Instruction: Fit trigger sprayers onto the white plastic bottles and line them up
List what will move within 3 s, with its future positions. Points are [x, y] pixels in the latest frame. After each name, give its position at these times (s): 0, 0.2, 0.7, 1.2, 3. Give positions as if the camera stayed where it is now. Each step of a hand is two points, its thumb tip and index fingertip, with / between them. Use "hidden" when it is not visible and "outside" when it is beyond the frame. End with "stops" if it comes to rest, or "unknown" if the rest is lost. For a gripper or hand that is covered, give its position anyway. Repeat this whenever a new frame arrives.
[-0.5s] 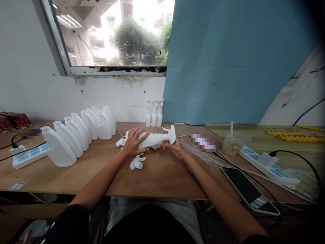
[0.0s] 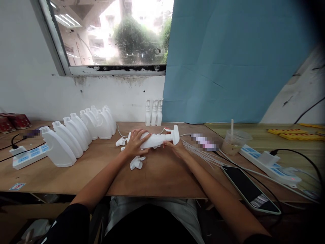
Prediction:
white bottle with trigger sprayer: [154, 140] [157, 140] [148, 114] [136, 113] [143, 116]
left hand: [149, 149]/[152, 135] [151, 149]/[153, 133] [143, 119]/[140, 114] [139, 119]/[135, 118] unknown
right hand: [163, 142]/[164, 132] [166, 140]/[166, 129] [174, 130]/[175, 118] [180, 149]/[176, 142] [180, 169]/[173, 168]

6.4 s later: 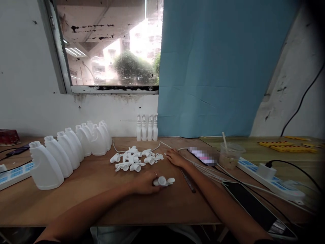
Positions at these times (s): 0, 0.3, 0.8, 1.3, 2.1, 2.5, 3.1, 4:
white trigger sprayer: [150, 174] [157, 170] [156, 168] [155, 168] [154, 169] [154, 169] [155, 169] [157, 170]
small white gasket ring: [165, 156] [166, 159] [167, 160] [152, 163] hidden hidden hidden hidden
right hand: [167, 156]/[164, 155] [168, 159]/[166, 160] [167, 160]/[167, 160] [156, 164]/[154, 166] [157, 172]/[155, 168] unknown

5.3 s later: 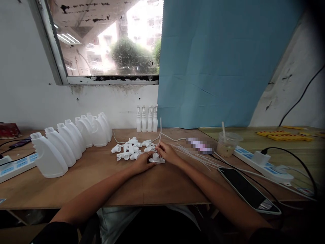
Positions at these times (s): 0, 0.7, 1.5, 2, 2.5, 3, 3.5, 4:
white plastic bottle: [99, 134] [99, 134] [99, 134] [99, 134] [100, 131] [129, 136] [132, 136] [141, 141]
white trigger sprayer: [156, 159] [157, 159] [154, 155] [164, 139] [167, 140] [185, 134] [189, 134] [173, 137]
thin translucent dip tube: [160, 131] [158, 134] [151, 137] [143, 118] [143, 127] [169, 129] [169, 130] [162, 136]
left hand: [155, 164]/[157, 154] [155, 164]/[157, 153] [156, 160]/[155, 153] [124, 135]/[121, 129] [107, 138]/[93, 131] [125, 142]/[127, 130] [125, 144]/[128, 131] [132, 148]/[138, 136]
right hand: [155, 147]/[158, 151] [156, 149]/[158, 153] [154, 153]/[153, 149] [163, 141]/[167, 141] [167, 139]/[168, 138] [185, 132]/[186, 134] [189, 131]/[192, 134] [173, 136]/[176, 136]

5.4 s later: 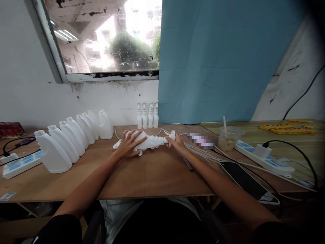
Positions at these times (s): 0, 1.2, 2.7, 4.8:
white plastic bottle: [146, 142] [146, 142] [146, 142] [166, 139]
left hand: [139, 148]/[146, 137] [140, 148]/[146, 137] [140, 149]/[146, 138] [172, 139]/[179, 130]
right hand: [165, 137]/[170, 135] [165, 137]/[170, 135] [166, 141]/[164, 134] [172, 136]/[173, 133]

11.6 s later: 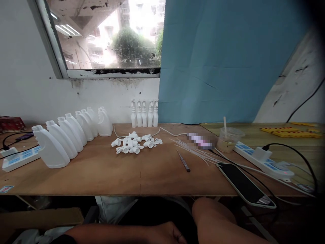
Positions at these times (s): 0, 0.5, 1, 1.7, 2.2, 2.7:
white trigger sprayer: [135, 150] [136, 150] [138, 149] [154, 153] stops
small white gasket ring: hidden hidden hidden [156, 140] [151, 147] hidden

